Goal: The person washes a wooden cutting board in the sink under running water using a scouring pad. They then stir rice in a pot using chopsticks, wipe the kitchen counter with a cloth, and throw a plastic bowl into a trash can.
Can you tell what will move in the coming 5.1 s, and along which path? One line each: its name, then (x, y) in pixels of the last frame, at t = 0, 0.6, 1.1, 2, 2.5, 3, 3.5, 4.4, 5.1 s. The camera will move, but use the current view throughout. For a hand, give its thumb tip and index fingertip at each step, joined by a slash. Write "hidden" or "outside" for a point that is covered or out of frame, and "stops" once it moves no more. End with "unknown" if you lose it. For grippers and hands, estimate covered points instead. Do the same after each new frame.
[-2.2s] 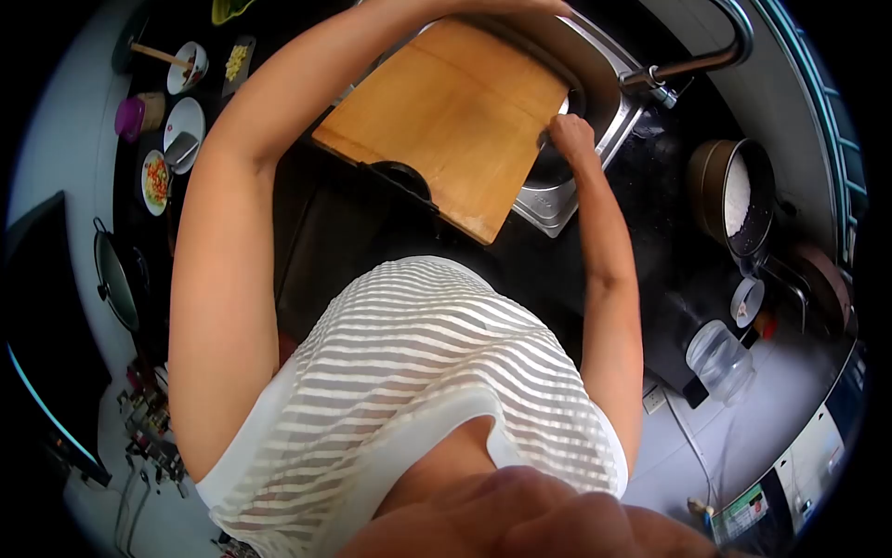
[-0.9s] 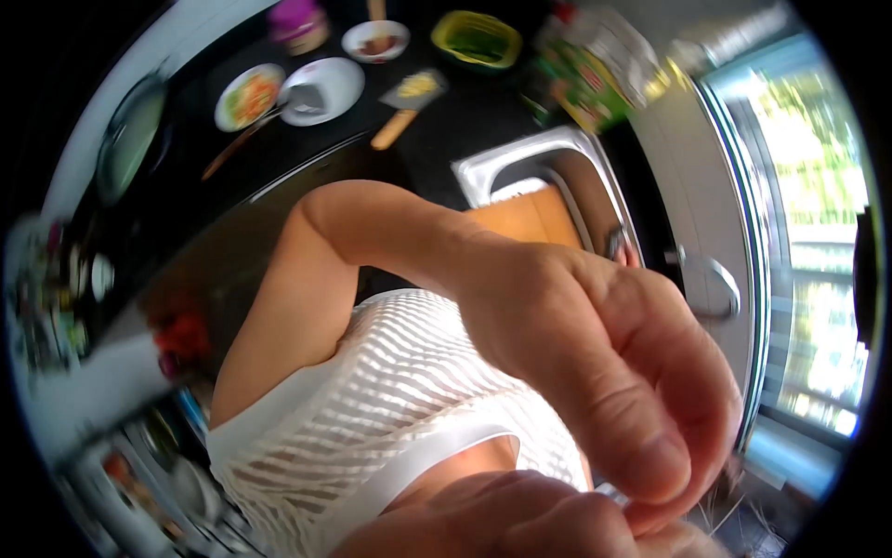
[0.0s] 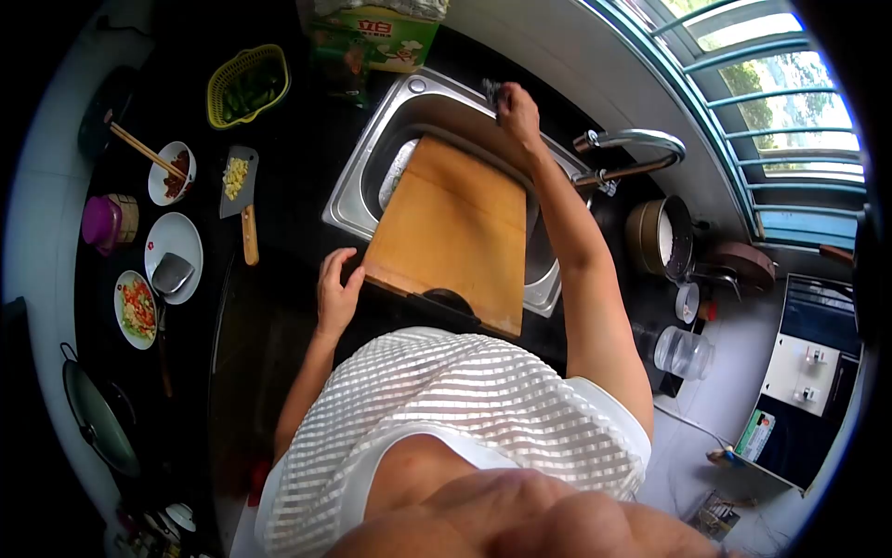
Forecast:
wooden cutting board: (453, 230) (453, 230) (500, 246) (491, 241) (493, 242) (492, 243) (501, 262) (502, 309) (519, 265)
left hand: (361, 269)/(355, 252) (409, 312)/(414, 310) (430, 293)/(439, 293) (440, 288)/(443, 283) (445, 291)/(448, 285) (444, 290)/(446, 287) (470, 296)/(460, 296) (504, 427)/(475, 359) (444, 494)/(470, 455)
right hand: (502, 100)/(504, 90) (510, 209)/(518, 197) (612, 288)/(630, 283) (597, 277)/(608, 260) (631, 278)/(649, 281) (591, 270)/(588, 261) (572, 270)/(569, 277) (551, 260)/(545, 256) (559, 213)/(586, 161)

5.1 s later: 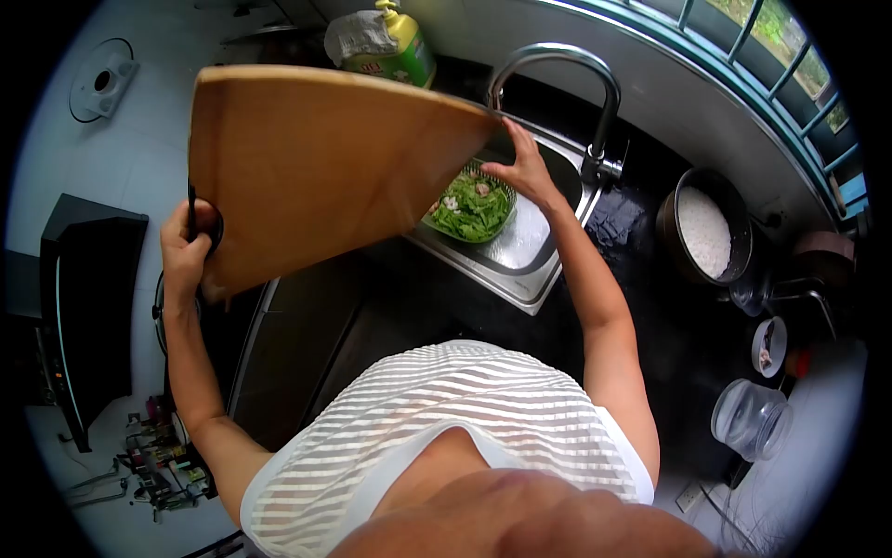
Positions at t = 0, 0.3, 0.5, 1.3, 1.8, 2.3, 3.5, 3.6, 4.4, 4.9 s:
wooden cutting board: (328, 167) (338, 166) (349, 138) outside hidden hidden hidden hidden hidden hidden
left hand: (202, 233)/(212, 211) (205, 202)/(215, 183) (218, 97)/(231, 83) (254, 148)/(271, 120) outside unknown
right hand: (481, 170)/(503, 117) (484, 208)/(491, 185) (471, 232)/(475, 214) (513, 128)/(515, 110) unknown

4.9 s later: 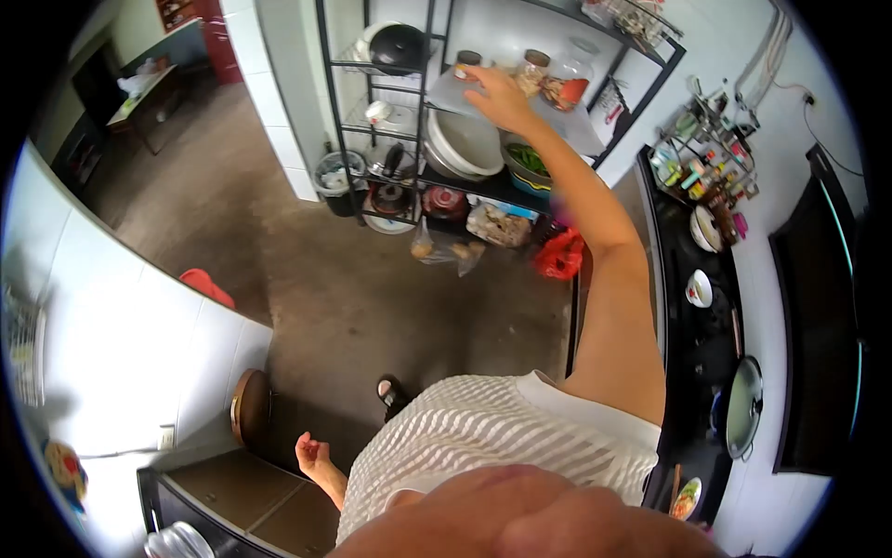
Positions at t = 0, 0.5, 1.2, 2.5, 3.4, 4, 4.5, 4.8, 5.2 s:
pair of wooden chopsticks: hidden hidden (666, 72) outside hidden outside outside outside outside
left hand: (326, 445)/(306, 431) (287, 324)/(282, 308) (447, 195)/(451, 189) outside outside outside outside stops
right hand: (468, 96)/(467, 73) (642, 83)/(661, 83) (674, 96)/(674, 102) outside unknown

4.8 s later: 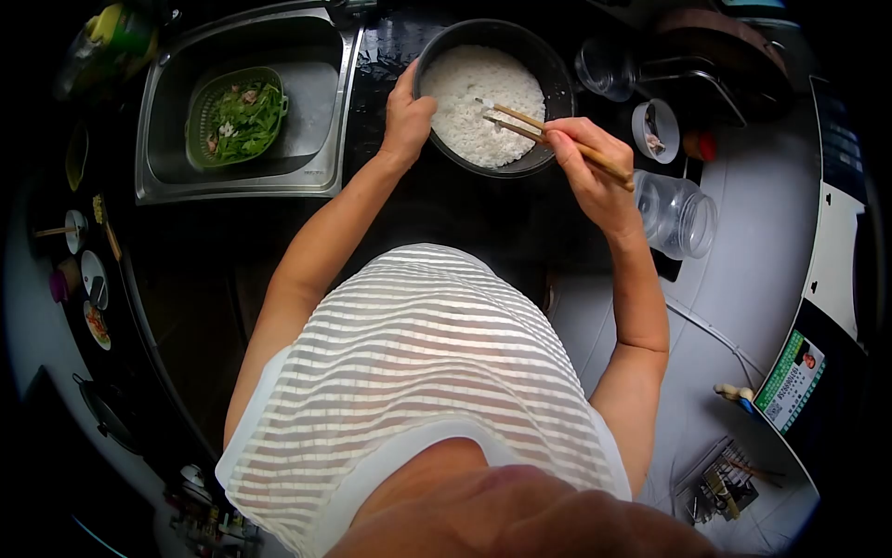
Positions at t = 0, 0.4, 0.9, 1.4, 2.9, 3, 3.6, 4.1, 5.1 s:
dark pot of rice: (492, 99) (479, 96) (481, 83) (480, 82) (481, 118) (478, 115) (477, 116) (495, 118) (492, 121)
pair of wooden chopsticks: (557, 142) (463, 148) (468, 114) (568, 103) (570, 110) (561, 92) (524, 103) (567, 147) (498, 135)
left hand: (431, 100)/(429, 59) (430, 109)/(425, 69) (430, 110)/(423, 70) (429, 112)/(422, 70) (431, 128)/(435, 86) (430, 128)/(435, 86) (430, 126)/(437, 87) (439, 112)/(441, 86) (436, 107)/(441, 84)
right hand: (551, 136)/(548, 132) (447, 138)/(441, 135) (436, 101)/(434, 102) (588, 63)/(575, 78) (560, 100)/(551, 106) (555, 79)/(545, 85) (509, 83)/(496, 101) (539, 138)/(535, 141) (475, 121)/(488, 125)

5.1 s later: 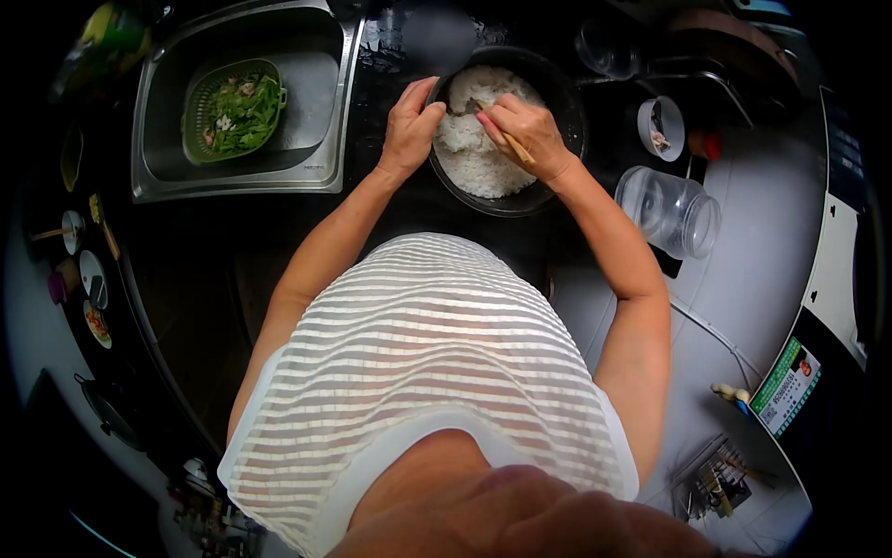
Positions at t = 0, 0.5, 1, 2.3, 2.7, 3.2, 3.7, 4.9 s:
pair of wooden chopsticks: (505, 134) (549, 174) (495, 189) (515, 205) (520, 149) (584, 126) (621, 176) (555, 83)
left hand: (441, 104)/(446, 79) (443, 102)/(449, 78) (439, 108)/(450, 79) (438, 96)/(449, 69) (434, 99)/(442, 70) (444, 156)/(419, 124) (446, 133)/(431, 97) (448, 128)/(459, 87)
right hand: (481, 118)/(495, 123) (549, 172)/(538, 166) (483, 179)/(481, 175) (499, 199)/(497, 194) (501, 148)/(495, 141) (563, 116)/(553, 116) (636, 152)/(613, 153) (538, 62)/(525, 74)

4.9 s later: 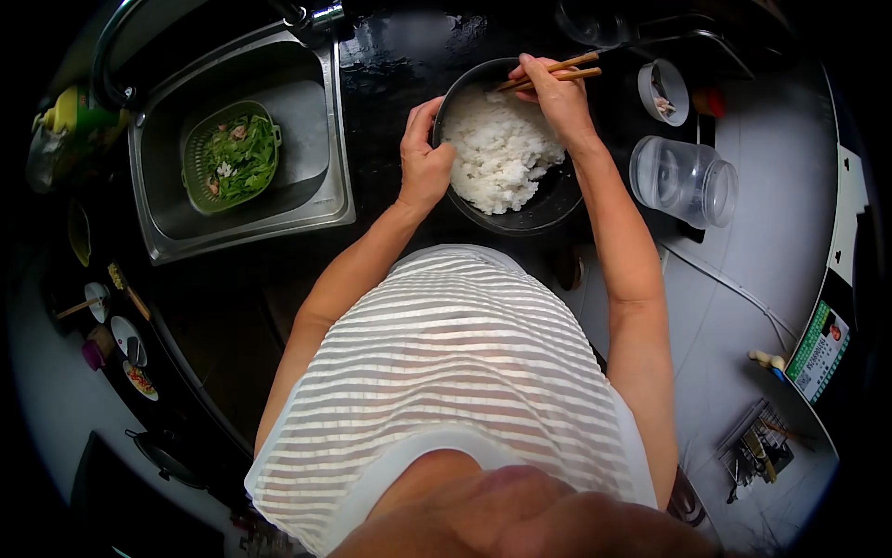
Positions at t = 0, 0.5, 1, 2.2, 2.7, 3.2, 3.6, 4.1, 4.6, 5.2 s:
dark pot of rice: (513, 146) (514, 144) (516, 148) (512, 150) (515, 150) (515, 147) (515, 151) (519, 152) (507, 143) (493, 122)
pair of wooden chopsticks: (548, 75) (558, 76) (563, 130) (533, 87) (589, 197) (485, 196) (533, 149) (627, 194) (588, 143) (523, 157)
left hand: (447, 145)/(450, 100) (453, 143)/(453, 98) (454, 141)/(454, 99) (448, 140)/(453, 98) (450, 141)/(454, 99) (450, 145)/(454, 100) (448, 147)/(446, 99) (458, 131)/(457, 88) (442, 134)/(445, 91) (424, 124)/(420, 85)
right hand: (525, 57)/(515, 71) (546, 46)/(535, 78) (567, 89)/(561, 126) (510, 64)/(509, 96) (567, 193)/(564, 184) (467, 184)/(472, 179) (517, 136)/(519, 134) (636, 184)/(623, 175) (580, 121)/(567, 121) (508, 142)/(507, 135)

